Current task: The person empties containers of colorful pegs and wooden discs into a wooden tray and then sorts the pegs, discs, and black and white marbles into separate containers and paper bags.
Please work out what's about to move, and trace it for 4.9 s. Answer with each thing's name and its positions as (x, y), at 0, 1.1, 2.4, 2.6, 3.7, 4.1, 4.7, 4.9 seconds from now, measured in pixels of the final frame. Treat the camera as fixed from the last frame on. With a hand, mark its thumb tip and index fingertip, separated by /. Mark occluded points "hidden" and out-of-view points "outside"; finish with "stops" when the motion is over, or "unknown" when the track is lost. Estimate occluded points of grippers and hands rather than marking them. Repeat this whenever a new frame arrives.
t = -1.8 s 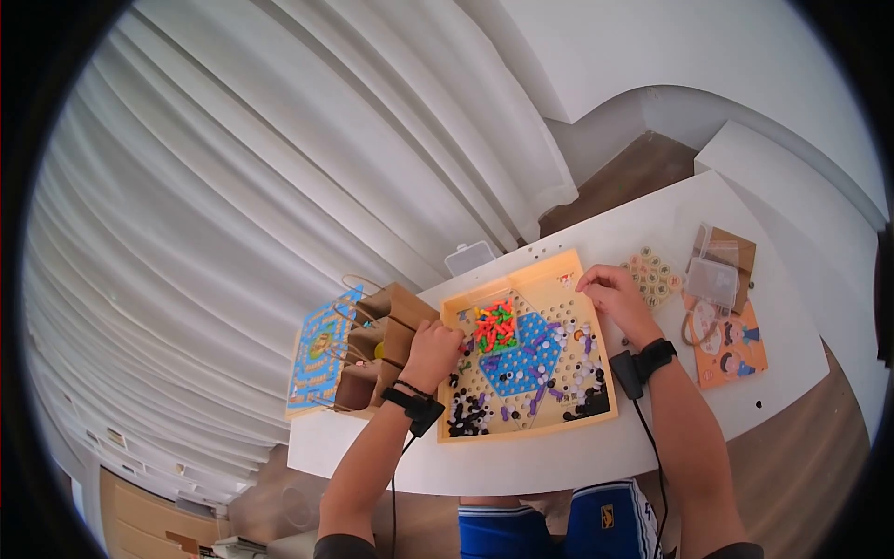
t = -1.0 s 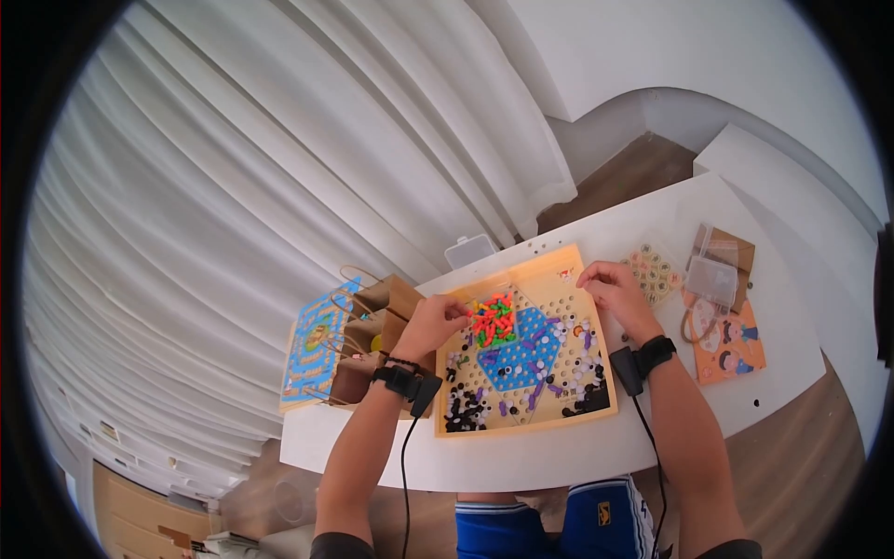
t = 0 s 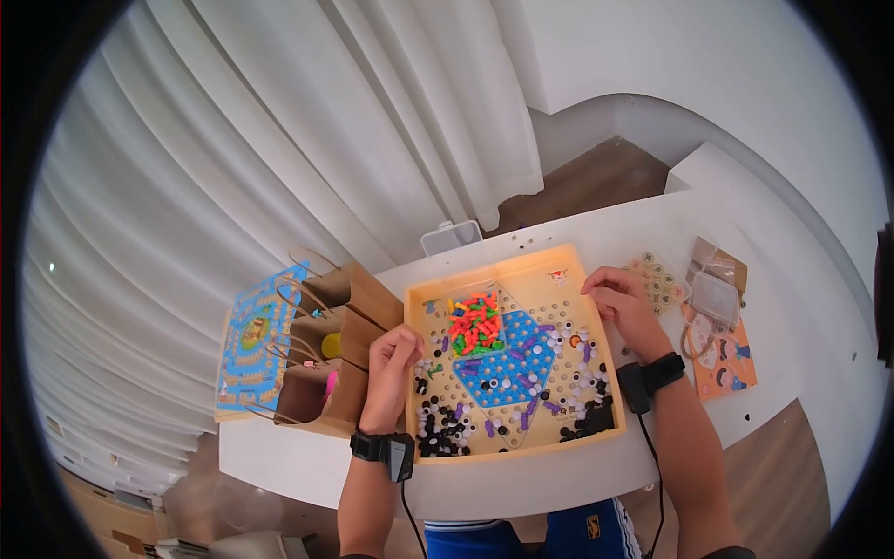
left hand: (411, 330)/(417, 354) (397, 346)/(410, 366) (399, 344)/(414, 369) (399, 345)/(413, 369) (396, 346)/(414, 370) (393, 346)/(412, 370) (396, 347)/(410, 370) (400, 348)/(411, 369)
right hand: (592, 292)/(586, 295) (603, 313)/(589, 304) (546, 342)/(540, 334) (534, 355)/(529, 347) (452, 351)/(447, 351) (438, 352)/(439, 351) (478, 386)/(471, 381) (474, 382)/(471, 379)

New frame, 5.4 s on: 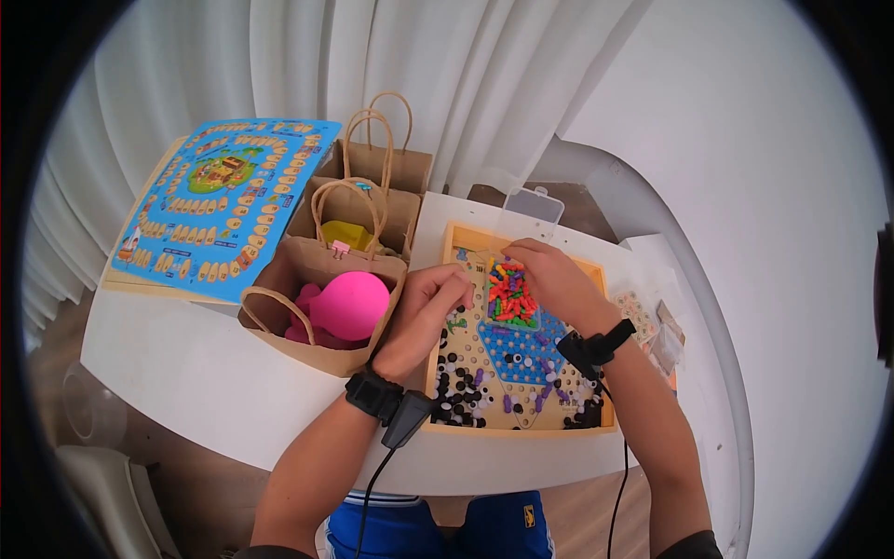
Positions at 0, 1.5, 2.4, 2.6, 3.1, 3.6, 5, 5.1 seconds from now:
right hand: (527, 267)/(510, 256) (549, 352)/(546, 340) (515, 354)/(497, 338) (518, 352)/(501, 336) (501, 354)/(499, 345) (480, 386)/(479, 378) (527, 306)/(524, 290) (532, 325)/(527, 310)

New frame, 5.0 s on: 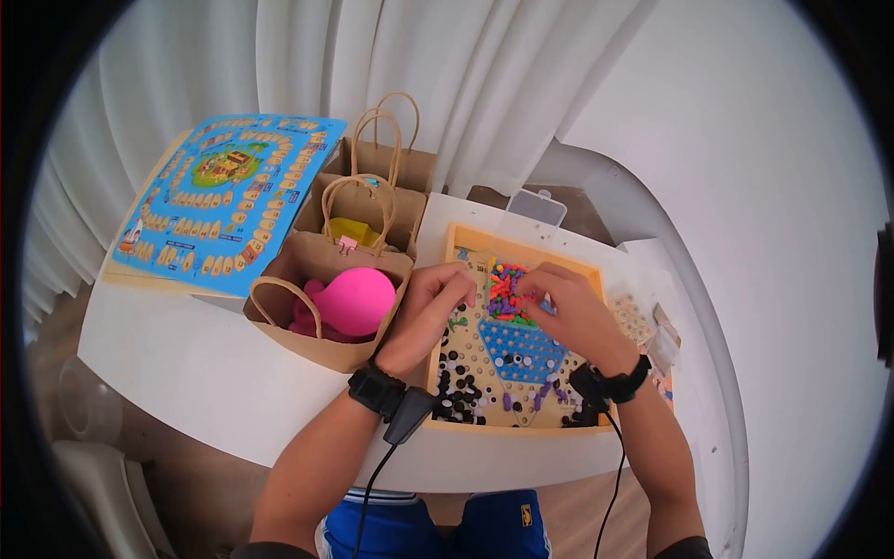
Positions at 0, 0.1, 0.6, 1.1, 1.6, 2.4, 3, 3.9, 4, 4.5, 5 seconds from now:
purple peg: (507, 401) (507, 401) (507, 401) (507, 401) (507, 401) (507, 401) (564, 366) hidden hidden hidden hidden
purple peg: (560, 394) (560, 394) (560, 394) (560, 394) (560, 394) (560, 394) (560, 394) (565, 414) (561, 413) hidden hidden
right hand: (528, 305)/(526, 290) (533, 324)/(528, 310) (545, 398)/(540, 388) (547, 396)/(546, 389) (533, 419)/(529, 413) (523, 381)/(516, 368) (562, 375)/(563, 367) (566, 420)/(564, 415) (562, 418)/(561, 412) (544, 312)/(544, 301) (626, 296)/(620, 296)

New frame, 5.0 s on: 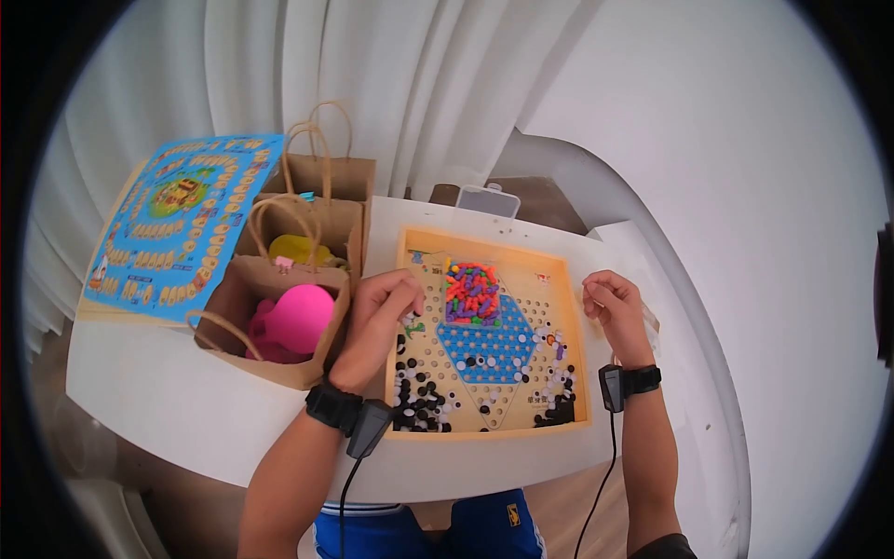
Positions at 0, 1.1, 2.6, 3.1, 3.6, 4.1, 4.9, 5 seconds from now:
right hand: (591, 286)/(584, 286) (586, 315)/(583, 313) (592, 278)/(585, 281) (606, 294)/(605, 317) (603, 297)/(606, 317) (603, 296)/(605, 317) (558, 421)/(575, 421) (553, 419)/(572, 419)

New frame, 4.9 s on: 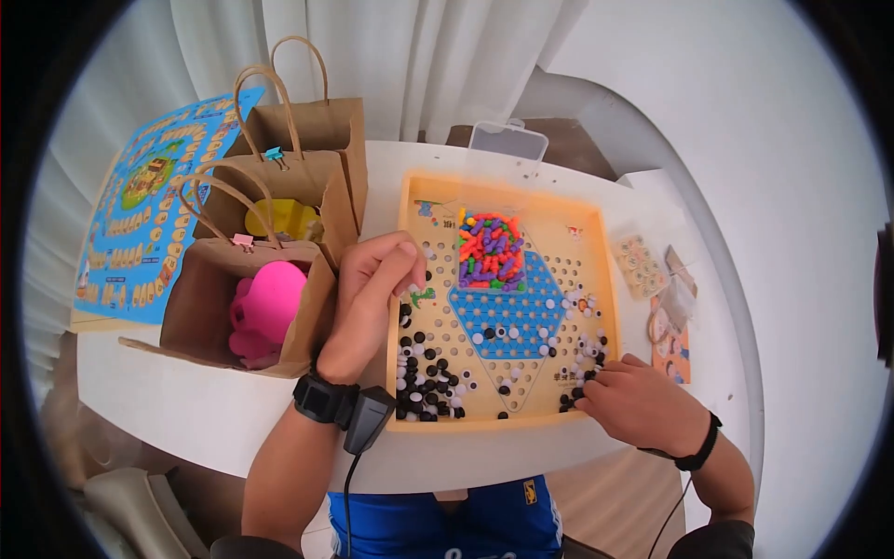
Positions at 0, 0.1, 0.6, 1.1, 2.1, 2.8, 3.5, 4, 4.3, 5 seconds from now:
clear plastic box of colorful pegs: (490, 252) (490, 252) (490, 252) (490, 252) (490, 252) (490, 252) (492, 252) (492, 255) (493, 253) (496, 269)
yellow pegs: (596, 406) (596, 406) (596, 406) (596, 406) (596, 406) (596, 406) (596, 406) (596, 406) (596, 406) (472, 282)
right hand: (587, 407)/(606, 407) (582, 405)/(602, 405) (571, 405)/(566, 404) (565, 409)/(561, 407) (569, 408)/(569, 404) (570, 367)/(569, 363) (544, 170)/(540, 144) (509, 236)/(509, 227) (488, 280)/(499, 262) (501, 311)/(499, 263)

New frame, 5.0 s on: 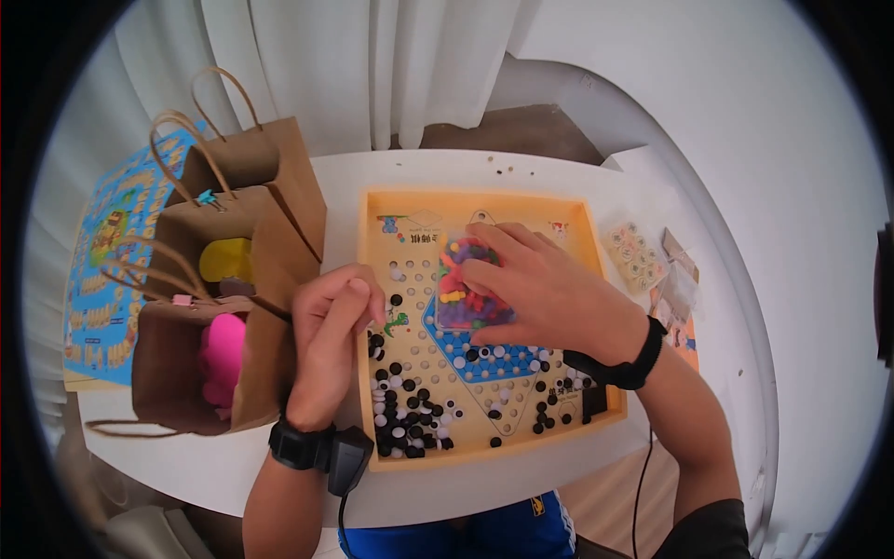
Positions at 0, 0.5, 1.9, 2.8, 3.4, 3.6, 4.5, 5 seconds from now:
clear plastic box of colorful pegs: (472, 284) (472, 283) (722, 336) (646, 353) (646, 353) (646, 353) (651, 352) (646, 338)
empty clear plastic box: (679, 289) (679, 289) hidden (693, 293) (707, 291) (534, 281) (477, 293) (477, 293)
right hand: (479, 333)/(471, 280) (489, 326)/(470, 274) (701, 385)/(731, 346) (703, 323)/(709, 284) (748, 255)/(741, 241) (609, 207)/(593, 197) (654, 379)/(659, 347) (637, 379)/(647, 341)

